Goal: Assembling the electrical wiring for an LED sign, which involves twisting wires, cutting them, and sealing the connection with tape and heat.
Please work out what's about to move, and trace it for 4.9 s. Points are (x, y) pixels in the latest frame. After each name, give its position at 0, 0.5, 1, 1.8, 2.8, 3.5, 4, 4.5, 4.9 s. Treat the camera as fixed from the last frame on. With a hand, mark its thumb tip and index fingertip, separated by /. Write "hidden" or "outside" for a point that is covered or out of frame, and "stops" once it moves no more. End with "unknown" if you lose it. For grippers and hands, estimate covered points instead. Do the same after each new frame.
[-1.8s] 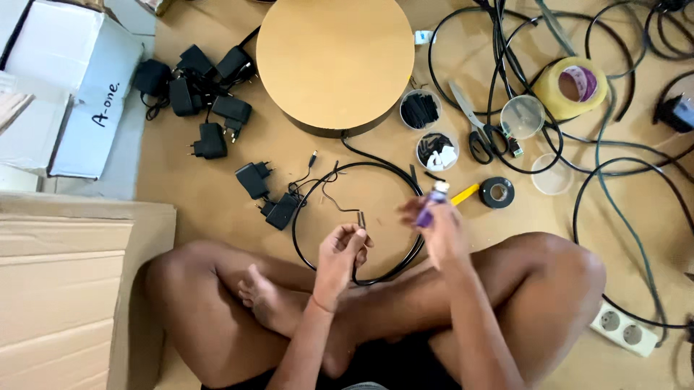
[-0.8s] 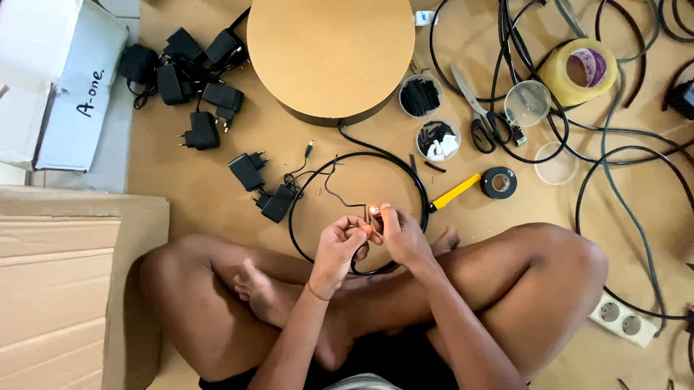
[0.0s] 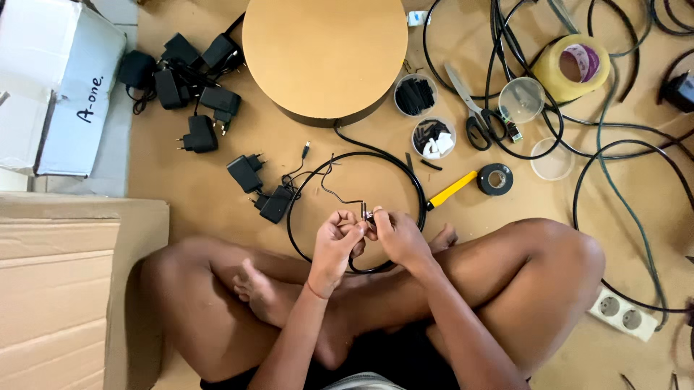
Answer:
purple lighter: (371, 222) (374, 221) (371, 219) (370, 219) (399, 203) (400, 205) (403, 199) stops
left hand: (364, 224)/(355, 221) (367, 226)/(351, 231) (365, 224)/(348, 228) (362, 220)/(349, 223) (367, 229)/(354, 229) (372, 232)/(359, 230) (366, 222)/(367, 223) stops
right hand: (375, 209)/(374, 241) (376, 211)/(378, 240) (373, 211)/(374, 242) (372, 210)/(371, 239) (378, 205)/(379, 212) (376, 208)/(382, 214) (379, 203)/(386, 203) stops

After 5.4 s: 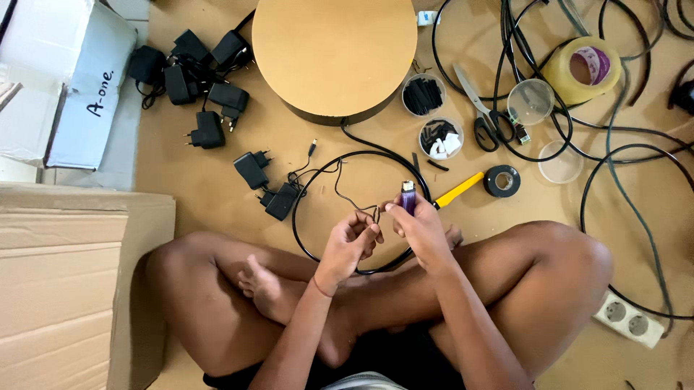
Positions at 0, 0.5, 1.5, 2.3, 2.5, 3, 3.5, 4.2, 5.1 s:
purple lighter: (408, 198) (389, 221) (410, 198) (413, 200) (410, 200) (409, 200) (418, 197) (369, 243) (383, 228)
black cable with spliced thin lead: (375, 220) (375, 223) (376, 219) (373, 216) (376, 218) (377, 218) (372, 211) (336, 238) (352, 213)
left hand: (376, 226)/(373, 226) (380, 228)/(376, 234) (376, 226)/(374, 228) (373, 222)/(371, 222) (375, 223)/(372, 225) (375, 224)/(374, 226) (369, 219)/(374, 221) (318, 202)/(328, 203) (354, 217)/(361, 209)
right hand: (386, 206)/(394, 203) (392, 198)/(392, 233) (383, 205)/(388, 195) (389, 203)/(391, 201) (378, 209)/(387, 196) (386, 209)/(389, 196) (395, 200)/(398, 195) (353, 258)/(360, 262) (362, 239)/(368, 234)

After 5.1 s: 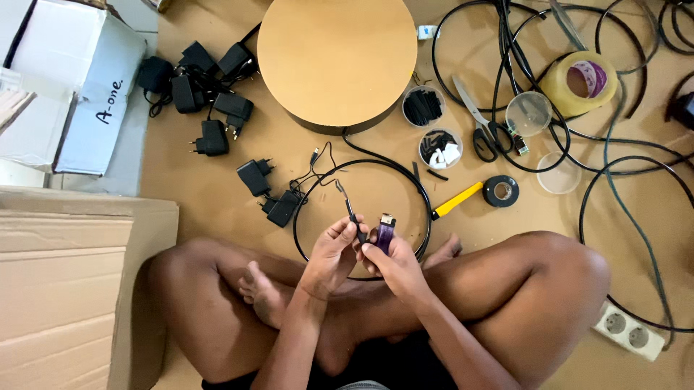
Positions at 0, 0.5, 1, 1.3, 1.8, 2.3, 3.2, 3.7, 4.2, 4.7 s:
purple lighter: (384, 235) (377, 241) (377, 245) (374, 250) (366, 234) (366, 239) (380, 234) (427, 223) (418, 215) (412, 214)
black cable with spliced thin lead: (354, 220) (342, 221) (336, 222) (332, 220) (336, 219) (339, 220) (358, 214) (335, 219) (366, 231) (356, 224)
black heat-shrink sleeve: (361, 237) (347, 228) (333, 217) (325, 212) (331, 214) (335, 218) (352, 204) (343, 209) (377, 228) (367, 220)
left hand: (355, 224)/(362, 216) (336, 214)/(342, 207) (320, 209)/(327, 200) (314, 206)/(317, 194) (321, 207)/(323, 198) (317, 207)/(324, 206) (361, 223)/(371, 218) (333, 227)/(331, 212) (364, 238)/(358, 241) (353, 228)/(352, 230)
right hand: (363, 245)/(369, 241) (357, 252)/(358, 251) (357, 248)/(357, 244) (355, 251)/(352, 243) (354, 236)/(348, 226) (349, 230)/(353, 233) (371, 224)/(365, 219) (412, 210)/(400, 204) (403, 205)/(398, 201) (379, 218)/(393, 210)

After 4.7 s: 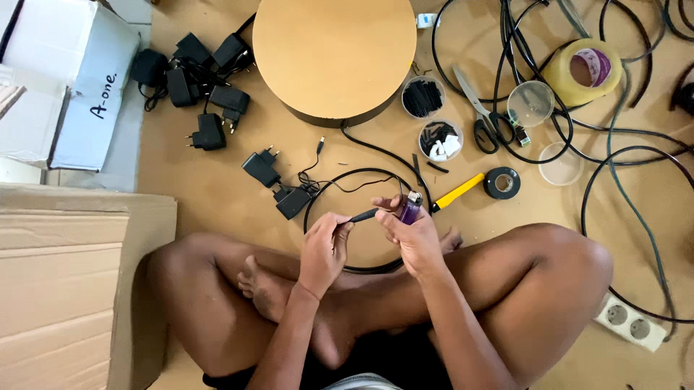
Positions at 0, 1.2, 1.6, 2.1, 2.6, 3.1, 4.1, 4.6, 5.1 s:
purple lighter: (410, 209) (413, 211) (409, 210) (385, 229) (380, 234) (378, 232) (374, 234) stops
black heat-shrink sleeve: (364, 216) (367, 217) (359, 208) (371, 212) (371, 201) (377, 204) stops
right hand: (376, 213)/(390, 205) (379, 210)/(396, 207) (402, 201)/(394, 202) (376, 223)/(375, 219) (381, 212)/(373, 236) (381, 219)/(374, 238) (378, 221)/(363, 238) stops

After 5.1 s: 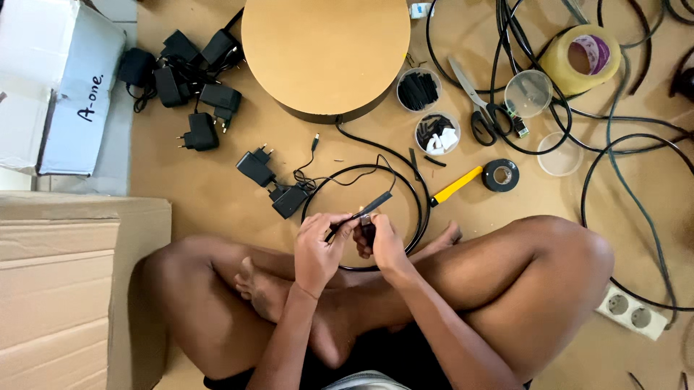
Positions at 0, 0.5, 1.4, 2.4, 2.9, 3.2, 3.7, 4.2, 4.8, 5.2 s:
purple lighter: (368, 230) (367, 229) (370, 227) (371, 227) (375, 223) (373, 226) (385, 215) (480, 154) (474, 147) (474, 147)
black cable with spliced thin lead: (358, 214) (358, 212) (358, 213) (357, 214) (358, 216) (358, 216) (342, 211) (344, 207) stops
black heat-shrink sleeve: (375, 203) (375, 202) (374, 203) (371, 203) (373, 204) (373, 205) (357, 197) (358, 194) stops
left hand: (356, 221)/(351, 220) (351, 219)/(347, 217) (352, 219)/(350, 218) (348, 217)/(352, 218) (352, 218)/(354, 220) (348, 219)/(354, 223) (333, 213)/(341, 215) (337, 212)/(340, 212) stops
right hand: (374, 215)/(359, 231) (373, 216)/(360, 234) (374, 210)/(361, 231) (376, 208)/(363, 229) (382, 207)/(366, 225) (378, 209)/(363, 228) (373, 220)/(381, 212) (478, 146)/(484, 135) (517, 131)/(525, 127) (526, 136)/(538, 129)

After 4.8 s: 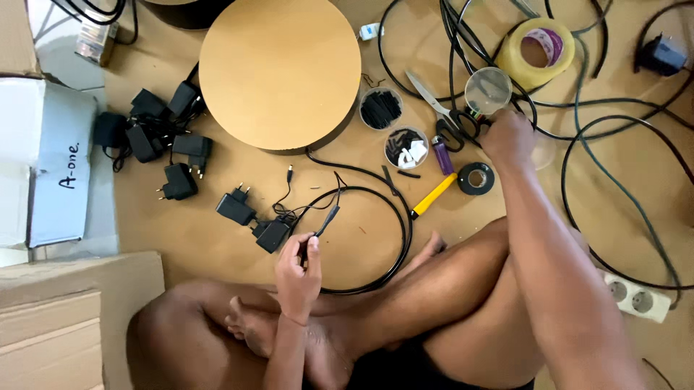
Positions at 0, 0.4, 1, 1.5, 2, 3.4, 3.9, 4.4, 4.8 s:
dark green lighter: (485, 126) (481, 126) (359, 235) (351, 240) (353, 249) stops
black cable with spliced thin lead: (319, 233) (315, 236) (315, 239) (320, 240) (332, 246) (337, 251) stops
black heat-shrink sleeve: (329, 219) (327, 221) (324, 225) (331, 225) (344, 232) (349, 237) stops
left hand: (310, 239)/(316, 237) (311, 243)/(316, 242) (310, 246)/(313, 243) (315, 244)/(318, 246) (328, 249)/(329, 252) (338, 256)/(333, 256) stops
right hand: (484, 131)/(493, 125) (490, 138)/(501, 129) (368, 220)/(353, 224) (350, 229)/(347, 228) (358, 232)/(350, 254) (361, 228)/(350, 250) (365, 225)/(354, 246) (367, 221)/(357, 244) (361, 224)/(351, 246)

